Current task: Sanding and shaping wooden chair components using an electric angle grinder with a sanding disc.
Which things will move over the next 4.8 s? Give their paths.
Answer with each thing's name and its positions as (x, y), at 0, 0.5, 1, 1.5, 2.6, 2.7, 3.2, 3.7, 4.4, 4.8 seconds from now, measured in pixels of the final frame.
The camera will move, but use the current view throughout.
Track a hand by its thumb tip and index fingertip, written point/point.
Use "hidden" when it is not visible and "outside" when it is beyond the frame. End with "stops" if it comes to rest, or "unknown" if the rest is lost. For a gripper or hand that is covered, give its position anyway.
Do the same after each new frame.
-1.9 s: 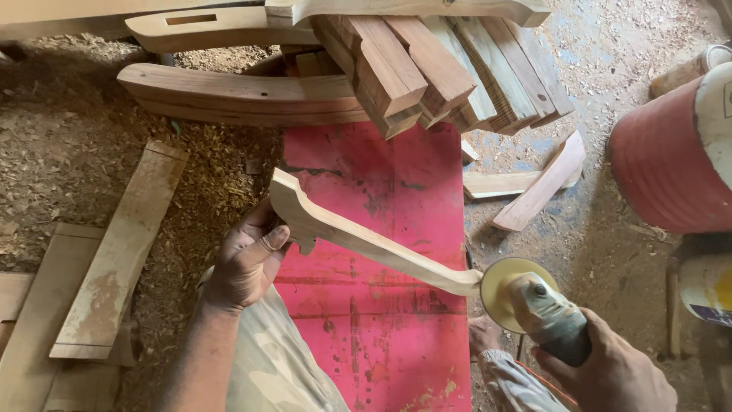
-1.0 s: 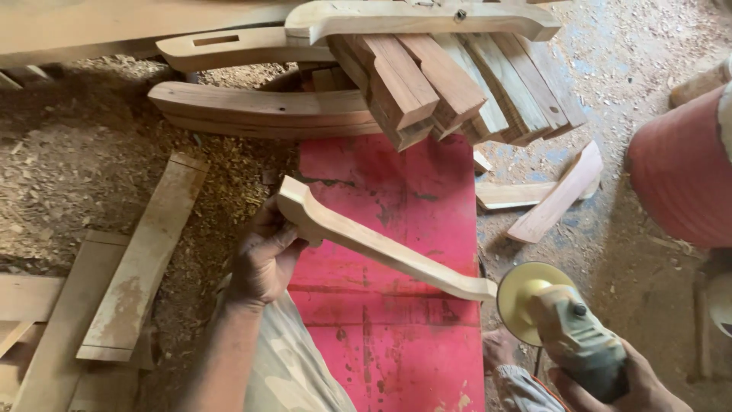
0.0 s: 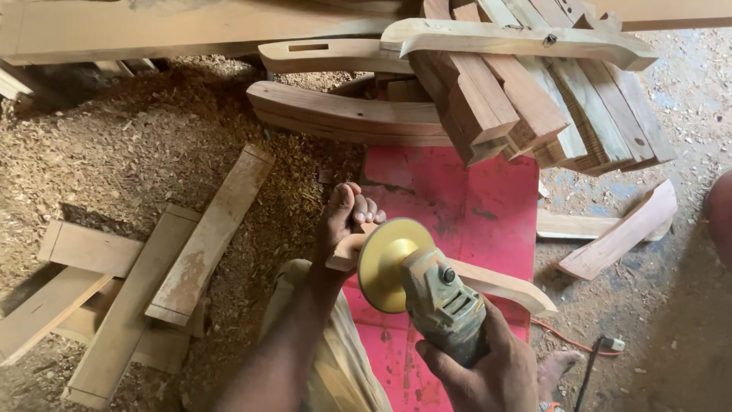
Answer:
curved wooden chair part with notched tab: (452, 270) (465, 275) (407, 259) (430, 266) (436, 273) (437, 274) (422, 280) (446, 288) (463, 287) (459, 284)
angle grinder with yellow sanding disc: (441, 302) (452, 300) (483, 315) (538, 330) (609, 380) (616, 388) outside (584, 391) (452, 330) (449, 328)
left hand: (343, 189)/(356, 192) (344, 190)/(356, 195) (342, 191)/(356, 194) (336, 191)/(350, 194) (336, 196)/(351, 200) (337, 198)/(350, 201) (357, 269)/(368, 220) (355, 283)/(360, 233) (359, 283)/(371, 235) (359, 282)/(373, 235)
right hand: (420, 346)/(464, 286) (430, 343)/(473, 291) (461, 353)/(509, 302) (516, 359)/(554, 333) outside/(643, 384) outside/(651, 391) outside unknown

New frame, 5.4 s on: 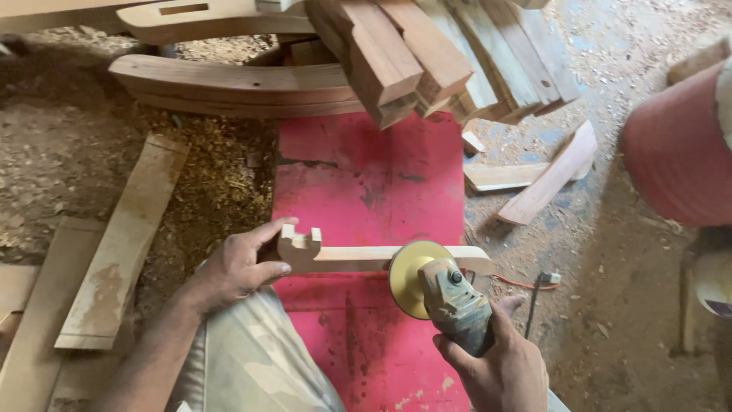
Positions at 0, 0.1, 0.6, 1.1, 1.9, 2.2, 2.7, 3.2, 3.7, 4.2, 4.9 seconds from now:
curved wooden chair part with notched tab: (380, 257) (385, 259) (381, 258) (379, 262) (379, 211) (374, 220) (411, 227) (396, 224) (350, 220) (369, 225) (371, 232)
angle grinder with yellow sanding disc: (455, 302) (469, 302) (523, 306) (546, 331) (537, 315) (449, 276) (384, 242) (367, 236) (416, 257) (497, 271) (557, 292)
left hand: (286, 272)/(294, 219) (287, 271)/(294, 218) (283, 270)/(293, 221) (279, 270)/(285, 227) (285, 233)/(293, 229) (292, 238)/(292, 248) (289, 252)/(285, 257) (288, 246)/(281, 255) (290, 249)/(281, 256) (288, 240)/(284, 251) (283, 253)/(280, 256)
right hand: (436, 337)/(475, 294) (448, 335)/(485, 302) (499, 326)/(533, 318) (534, 349)/(545, 340) (511, 341)/(542, 315) (434, 318)/(481, 261) (372, 285)/(417, 227) (351, 275)/(392, 222) (397, 292)/(444, 245) (473, 295)/(512, 271) (555, 302)/(548, 304)

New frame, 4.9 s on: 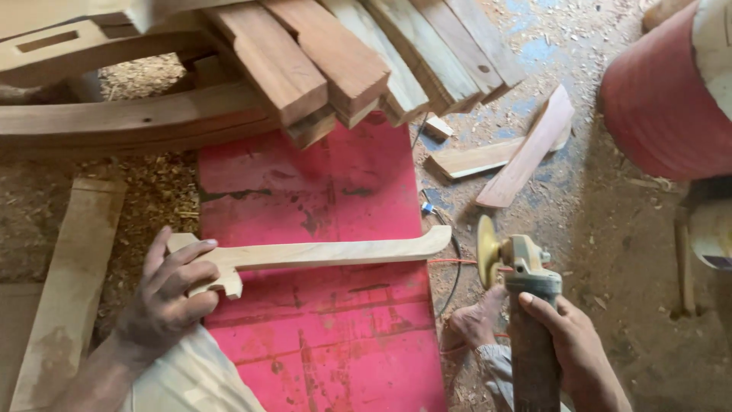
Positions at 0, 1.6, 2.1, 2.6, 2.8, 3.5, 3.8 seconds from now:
curved wooden chair part with notched tab: (315, 253) (347, 251) (385, 251) (396, 252) (395, 249) (389, 191) (385, 212)
angle grinder with yellow sanding disc: (531, 284) hidden (406, 336) (395, 327) (394, 327) (413, 347) (449, 359)
left hand: (214, 295)/(205, 303) (231, 280)/(245, 257) (278, 273)/(294, 254) (276, 272)/(292, 252) (277, 274)/(291, 250) (275, 275)/(283, 242) (296, 308)/(313, 281)

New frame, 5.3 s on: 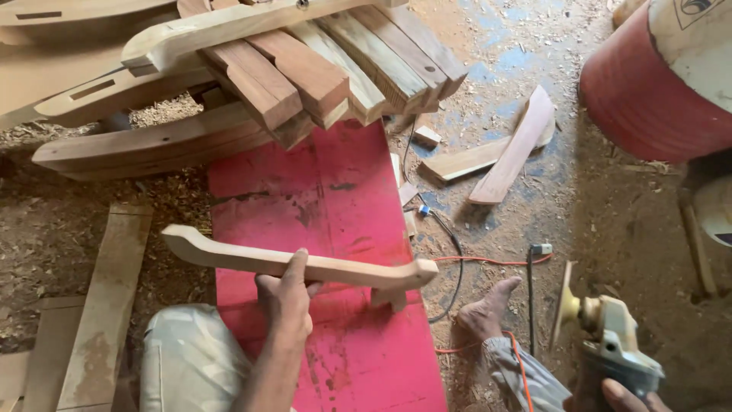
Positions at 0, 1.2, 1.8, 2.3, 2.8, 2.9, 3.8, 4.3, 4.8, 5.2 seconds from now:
curved wooden chair part with notched tab: (300, 267) (306, 245) (307, 245) (309, 232) (303, 250) (300, 253) (272, 261) (272, 262) (260, 252) (284, 244)
angle grinder with yellow sanding disc: (615, 349) (484, 311) (473, 298) (476, 310) (504, 317) (501, 317) (395, 303) (386, 294) (391, 321) (463, 329)
left hand: (302, 249)/(293, 254) (346, 251)/(334, 230) (347, 254)/(336, 231) (352, 236)/(332, 213) (305, 270)/(299, 237) (273, 283)/(262, 251) (214, 294)/(199, 284) (215, 295)/(197, 288) (193, 282)/(176, 279) (217, 271)/(221, 257)
right hand: (614, 386)/(598, 375) (487, 343)/(488, 317) (473, 332)/(475, 304) (477, 346)/(481, 318) (496, 354)/(507, 323) (492, 354)/(503, 324) (378, 341)/(404, 293) (371, 328)/(403, 300) (392, 364)/(416, 300) (449, 370)/(459, 317)

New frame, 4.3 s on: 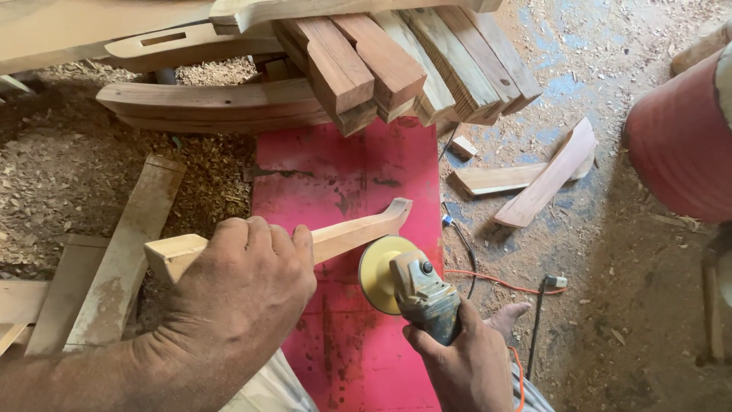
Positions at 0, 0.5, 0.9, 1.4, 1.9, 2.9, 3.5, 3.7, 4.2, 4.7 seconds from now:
curved wooden chair part with notched tab: (323, 243) (313, 230) (321, 226) (355, 239) (356, 230) (342, 248) stops
angle grinder with yellow sanding disc: (427, 296) (421, 324) (489, 346) (565, 357) (585, 328) (491, 304) (508, 296) (544, 306) (484, 344) (469, 341)
left hand: (276, 264)/(261, 253) (259, 247)/(243, 241) (260, 240)/(263, 227) (332, 266)/(334, 233) outside/(446, 411) (374, 268)/(380, 235) (374, 269)/(380, 236) (371, 270)/(379, 238) (345, 254)/(377, 234) (345, 254)/(377, 234)
right hand: (408, 327)/(440, 306) (415, 366)/(450, 308) (470, 384)/(485, 334) (540, 383)/(553, 356) (571, 344)/(557, 341) (460, 333)/(516, 292) (473, 318)/(525, 291) (517, 332)/(566, 308) (472, 375)/(505, 331) (450, 383)/(493, 324)

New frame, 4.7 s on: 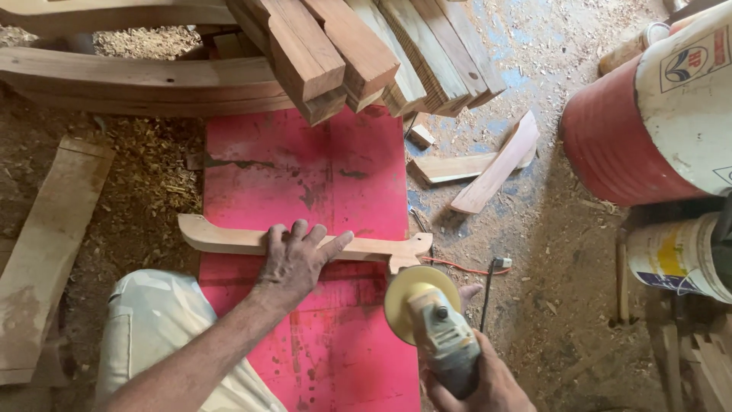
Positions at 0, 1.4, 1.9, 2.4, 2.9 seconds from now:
curved wooden chair part with notched tab: (305, 246) (304, 232) (310, 232) (326, 227) (351, 242)
angle grinder with yellow sanding disc: (443, 335) (461, 338) (411, 315) (521, 321) (494, 298)
left hand: (316, 254)/(349, 232) (323, 253)/(344, 223) (329, 250)/(345, 224) (358, 260)/(356, 235) (438, 352)/(428, 310)
right hand: (426, 379)/(464, 317) (441, 368)/(464, 339) (410, 359)/(449, 293) (513, 353)/(498, 335) (481, 297)/(468, 286)

